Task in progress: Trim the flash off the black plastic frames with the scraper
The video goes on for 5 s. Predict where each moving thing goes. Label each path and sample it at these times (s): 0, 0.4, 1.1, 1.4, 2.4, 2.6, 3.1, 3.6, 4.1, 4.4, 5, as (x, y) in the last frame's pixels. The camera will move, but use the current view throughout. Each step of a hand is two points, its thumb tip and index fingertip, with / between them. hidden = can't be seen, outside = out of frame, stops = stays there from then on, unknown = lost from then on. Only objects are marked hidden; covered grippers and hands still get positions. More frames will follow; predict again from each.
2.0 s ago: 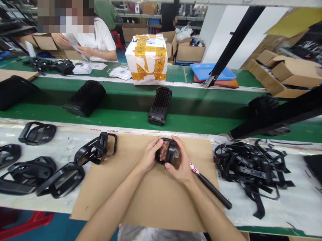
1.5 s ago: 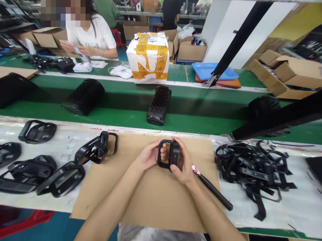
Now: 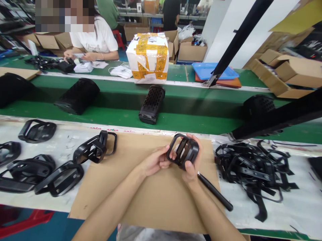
black plastic frame with handle: (183, 151) (185, 148) (169, 153) (167, 154) (162, 158) (161, 158) (159, 161) (157, 148) (162, 147) (164, 149) (165, 149)
black-handled tool with white taped head: (208, 185) (208, 185) (208, 185) (208, 185) (208, 185) (208, 185) (208, 185) (208, 185) (199, 174) (187, 186) (189, 185)
left hand: (169, 145)/(169, 157) (170, 146)/(173, 154) (162, 136)/(163, 150) (161, 137)/(160, 150) (159, 133)/(155, 150) (159, 133)/(153, 151) (162, 139)/(152, 153) (154, 133)/(151, 143) (157, 136)/(154, 147) (160, 139)/(159, 149) (162, 140)/(160, 151)
right hand: (186, 161)/(193, 137) (189, 155)/(195, 134) (168, 167)/(176, 139) (164, 167)/(172, 140) (161, 170)/(166, 141) (160, 171)/(166, 142) (158, 174)/(162, 144) (163, 161)/(166, 138) (186, 166)/(186, 162) (173, 163)/(172, 159) (178, 163)/(177, 169)

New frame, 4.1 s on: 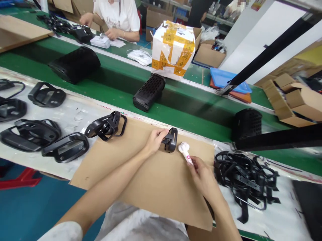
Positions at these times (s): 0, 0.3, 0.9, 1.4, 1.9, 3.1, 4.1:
black plastic frame with handle: (170, 140) (172, 142) (173, 142) (173, 144) (172, 143) (169, 140) (175, 144)
black-handled tool with white taped head: (196, 173) (184, 181) (186, 180) (187, 185) (179, 184) (181, 165) (185, 181)
left hand: (168, 129)/(162, 138) (171, 132)/(167, 141) (173, 133)/(166, 143) (173, 134)/(169, 143) (172, 134)/(165, 143) (163, 121)/(171, 131) (172, 135)/(164, 145)
right hand: (188, 162)/(186, 160) (177, 157)/(174, 154) (183, 158)/(178, 163) (178, 158)/(176, 165) (178, 159)/(172, 164) (171, 157)/(173, 158) (178, 161)/(177, 154)

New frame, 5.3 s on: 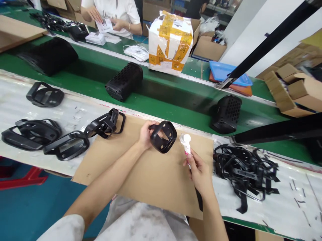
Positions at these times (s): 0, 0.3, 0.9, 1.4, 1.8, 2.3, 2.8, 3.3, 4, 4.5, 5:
black plastic frame with handle: (163, 137) (157, 139) (170, 137) (173, 139) (173, 139) (173, 139) (169, 139) (162, 140) (174, 141) stops
black-handled tool with white taped head: (193, 170) (193, 167) (183, 174) (183, 174) (179, 173) (186, 174) (191, 169) (193, 163) (185, 176) (191, 168) (190, 168)
left hand: (156, 123)/(150, 132) (151, 119)/(146, 131) (167, 126)/(161, 136) (170, 130)/(164, 140) (170, 130)/(164, 140) (169, 130)/(164, 140) (166, 128)/(159, 138) (157, 124)/(153, 131) (172, 133)/(162, 144) stops
right hand: (188, 154)/(185, 149) (184, 155)/(183, 147) (176, 155)/(176, 149) (177, 155)/(177, 148) (180, 153)/(175, 154) (177, 153)/(175, 152) (184, 153)/(185, 147) (183, 154)/(186, 144) (180, 158)/(176, 153) (186, 156)/(183, 149) (188, 155)/(182, 151)

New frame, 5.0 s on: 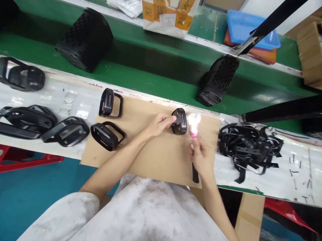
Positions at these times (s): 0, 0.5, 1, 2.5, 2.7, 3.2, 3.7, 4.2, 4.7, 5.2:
black plastic frame with handle: (179, 121) (177, 122) (161, 126) (174, 123) (176, 123) (175, 122) (162, 121) (181, 132) (179, 129) (172, 125)
black-handled tool with white taped head: (194, 149) (192, 153) (196, 147) (184, 157) (184, 156) (189, 154) (197, 146) (201, 154) stops
left hand: (176, 116)/(164, 126) (174, 114)/(162, 125) (160, 107)/(154, 115) (176, 111)/(167, 123) (176, 111)/(167, 123) (173, 109)/(166, 120) (156, 100)/(151, 113) (176, 134)/(181, 122) (179, 118)/(180, 115) (173, 113)/(175, 111)
right hand: (193, 137)/(186, 132) (183, 139)/(179, 134) (189, 142)/(189, 133) (181, 151)/(184, 140) (181, 151)/(184, 140) (183, 148)/(185, 137) (194, 142)/(194, 133) (184, 126)/(183, 119) (183, 123)/(182, 114) (179, 117)/(176, 111)

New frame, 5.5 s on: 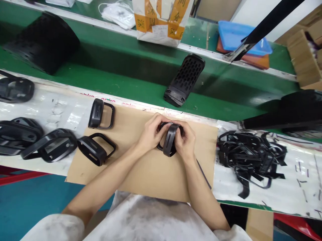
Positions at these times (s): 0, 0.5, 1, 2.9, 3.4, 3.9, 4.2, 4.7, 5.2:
black plastic frame with handle: (170, 139) (169, 137) (171, 141) (192, 150) (193, 140) (177, 134) (161, 133) (165, 143) (178, 136)
left hand: (169, 125)/(170, 123) (169, 125)/(169, 122) (171, 127)/(171, 124) (168, 134)/(172, 147) (166, 130)/(175, 137) (168, 123)/(173, 120) (169, 121)/(170, 118) (169, 129)/(174, 122) (165, 116)/(164, 133)

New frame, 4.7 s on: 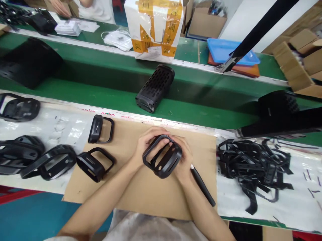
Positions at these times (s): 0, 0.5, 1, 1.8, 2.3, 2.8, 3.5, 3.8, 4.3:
black plastic frame with handle: (163, 156) (175, 148) (181, 144) (160, 155) (167, 153) (169, 155) (162, 160) (161, 160) (163, 156)
left hand: (167, 141)/(170, 134) (162, 129)/(162, 145) (159, 136)/(171, 140) (150, 127)/(158, 143) (162, 134)/(161, 144) (162, 137)/(155, 145) (164, 136)/(156, 141) unknown
right hand: (170, 146)/(170, 138) (184, 140)/(184, 133) (186, 136)/(189, 132) (169, 147)/(168, 135) (174, 141)/(171, 134) (174, 140)/(169, 138) (168, 147)/(163, 142) (168, 147)/(164, 142) (169, 146)/(167, 137)

